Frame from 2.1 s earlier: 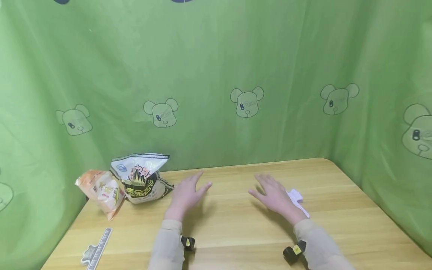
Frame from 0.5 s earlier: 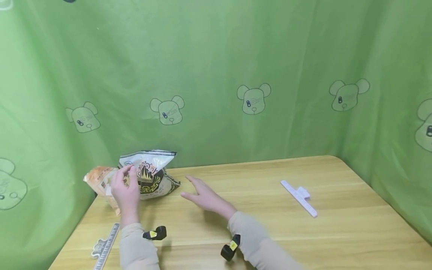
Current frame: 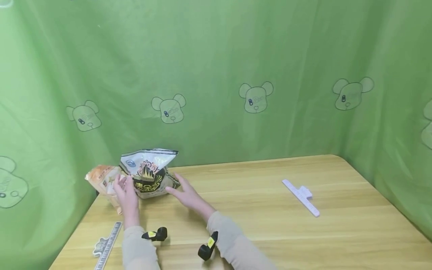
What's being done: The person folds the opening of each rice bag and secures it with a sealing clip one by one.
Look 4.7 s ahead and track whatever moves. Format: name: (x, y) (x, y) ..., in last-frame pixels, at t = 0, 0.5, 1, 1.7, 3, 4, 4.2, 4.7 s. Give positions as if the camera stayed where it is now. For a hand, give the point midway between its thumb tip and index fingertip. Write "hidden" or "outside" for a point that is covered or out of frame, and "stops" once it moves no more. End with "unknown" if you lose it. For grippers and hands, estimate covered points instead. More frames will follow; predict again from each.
white and black rice bag: (149, 173) (150, 173) (154, 172) (166, 169) (188, 167) (216, 168) (219, 169) (229, 169)
left hand: (135, 173) (141, 176) (146, 176) (158, 173) (180, 171) (205, 172) (209, 172) (217, 174)
right hand: (182, 178) (178, 188) (181, 186) (192, 181) (212, 182) (238, 187) (242, 187) (251, 189)

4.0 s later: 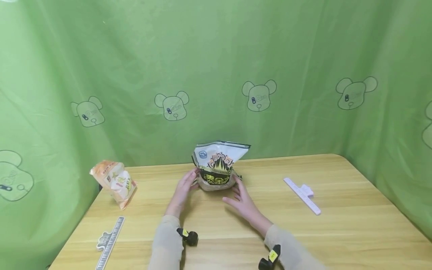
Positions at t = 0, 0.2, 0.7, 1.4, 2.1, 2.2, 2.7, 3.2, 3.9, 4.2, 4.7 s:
white and black rice bag: (218, 166) (222, 166) (231, 167) (246, 169) (256, 169) stops
left hand: (207, 169) (211, 170) (219, 171) (231, 173) (240, 173) (240, 173) (232, 166) (226, 151) (231, 147) (233, 147) (236, 148)
right hand: (240, 184) (244, 185) (252, 186) (267, 189) (280, 187) (280, 186) (298, 170) (310, 150) (292, 132) (274, 138) (260, 144)

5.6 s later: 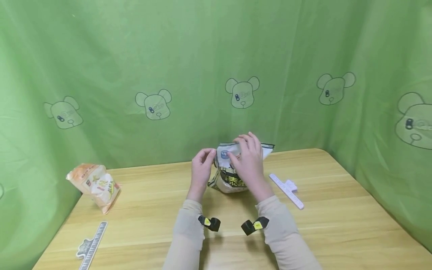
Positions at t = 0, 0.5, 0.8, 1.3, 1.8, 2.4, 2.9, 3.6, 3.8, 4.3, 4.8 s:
left hand: (226, 151) (226, 150) (228, 151) (229, 152) (233, 154) (238, 154) (240, 151) (233, 157) (231, 158) (229, 159) (228, 161)

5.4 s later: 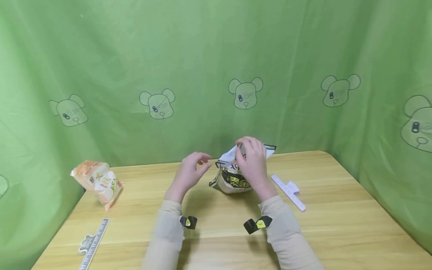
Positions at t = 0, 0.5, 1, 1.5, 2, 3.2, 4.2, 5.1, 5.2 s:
gray patterned sealing clip: (92, 245) (92, 245) (92, 245) (92, 245) (92, 245) (94, 246) hidden (83, 235) (82, 235)
left hand: (222, 161) (212, 172) (197, 188) (170, 197) (144, 200) (108, 224) unknown

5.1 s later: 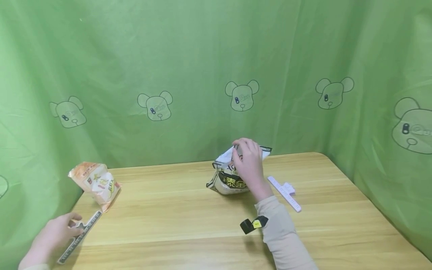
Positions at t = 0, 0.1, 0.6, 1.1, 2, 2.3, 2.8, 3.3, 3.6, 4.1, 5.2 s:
gray patterned sealing clip: (80, 235) (79, 235) (73, 227) (71, 214) (87, 197) (94, 191) (115, 178) (138, 165) (149, 160) (168, 157) (187, 156)
left hand: (97, 221) (97, 221) (91, 215) (88, 206) (102, 196) (109, 191) (131, 177) (152, 164) (164, 159) (182, 155) (198, 156)

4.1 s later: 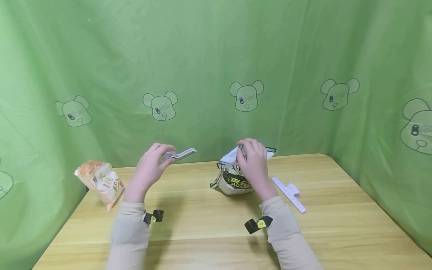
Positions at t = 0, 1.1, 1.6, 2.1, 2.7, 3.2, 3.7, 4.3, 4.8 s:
gray patterned sealing clip: (174, 156) (192, 155) (200, 161) (204, 167) (211, 167) (214, 166) (216, 165) (219, 163) (220, 162)
left hand: (186, 155) (202, 156) (210, 161) (212, 166) (219, 167) (223, 166) (225, 165) (227, 164) (228, 163)
right hand: (248, 146) (248, 146) (249, 146) (249, 147) (248, 146) (248, 146) (250, 144) (261, 142) (259, 147)

